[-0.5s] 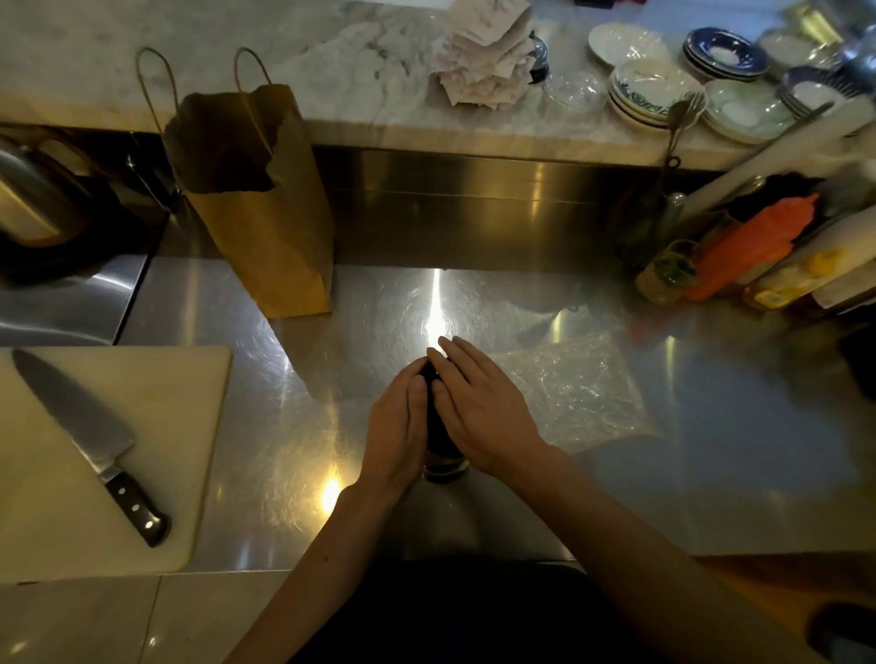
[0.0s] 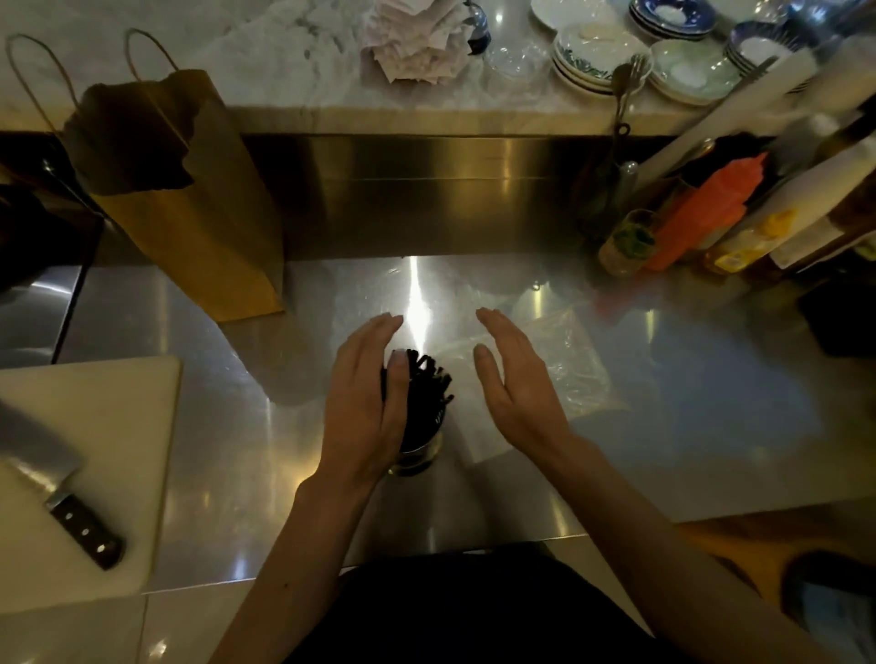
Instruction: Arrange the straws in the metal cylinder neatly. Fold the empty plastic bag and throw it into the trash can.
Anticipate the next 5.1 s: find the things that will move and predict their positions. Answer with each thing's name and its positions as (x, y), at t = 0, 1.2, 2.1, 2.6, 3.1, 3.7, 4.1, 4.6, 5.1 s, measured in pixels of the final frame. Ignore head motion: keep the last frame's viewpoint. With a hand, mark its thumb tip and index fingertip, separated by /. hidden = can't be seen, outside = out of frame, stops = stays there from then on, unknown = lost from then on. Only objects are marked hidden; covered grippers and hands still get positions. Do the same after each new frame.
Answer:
clear plastic zip bag: (534, 372) (530, 372) (586, 337) (583, 314) (573, 294) (601, 367) (599, 349) (544, 301) (562, 309)
left hand: (403, 349)/(402, 316) (549, 406)/(531, 424) (546, 335)/(546, 321) (491, 330)/(487, 309) (445, 327)/(456, 293) (437, 275)/(461, 268) (523, 330)/(522, 324) (482, 297)/(488, 296) (468, 319)/(493, 291)
right hand: (485, 346)/(486, 309) (539, 342)/(527, 318) (605, 301)/(589, 289) (629, 275)/(615, 258) (642, 269)/(621, 244) (640, 259)/(656, 274) (687, 197)/(587, 208) (572, 283)/(551, 264) (583, 282)/(563, 263)

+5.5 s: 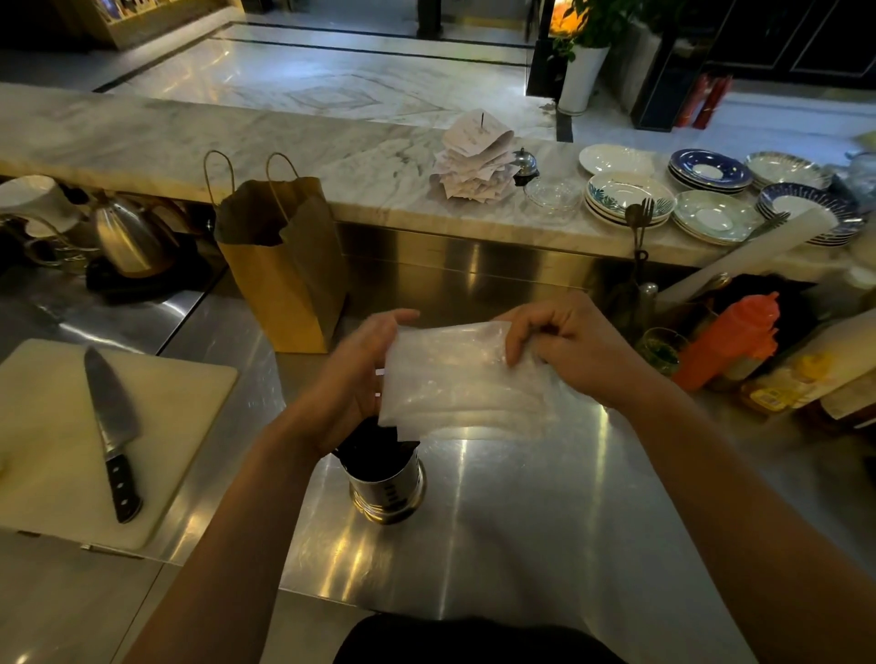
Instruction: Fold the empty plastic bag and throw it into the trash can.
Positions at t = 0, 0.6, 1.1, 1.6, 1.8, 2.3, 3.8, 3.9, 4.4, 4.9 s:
clear plastic zip bag: (463, 381) (416, 366) (320, 399) (193, 460) (127, 515) outside outside outside outside outside
left hand: (403, 324)/(419, 321) (389, 372)/(380, 330) (281, 405)/(293, 381) (162, 460)/(160, 451) (90, 533)/(78, 521) outside outside outside outside outside
right hand: (531, 347)/(510, 363) (444, 379)/(448, 329) (349, 399)/(341, 370) (237, 432)/(211, 448) (182, 482)/(141, 479) outside outside outside outside outside

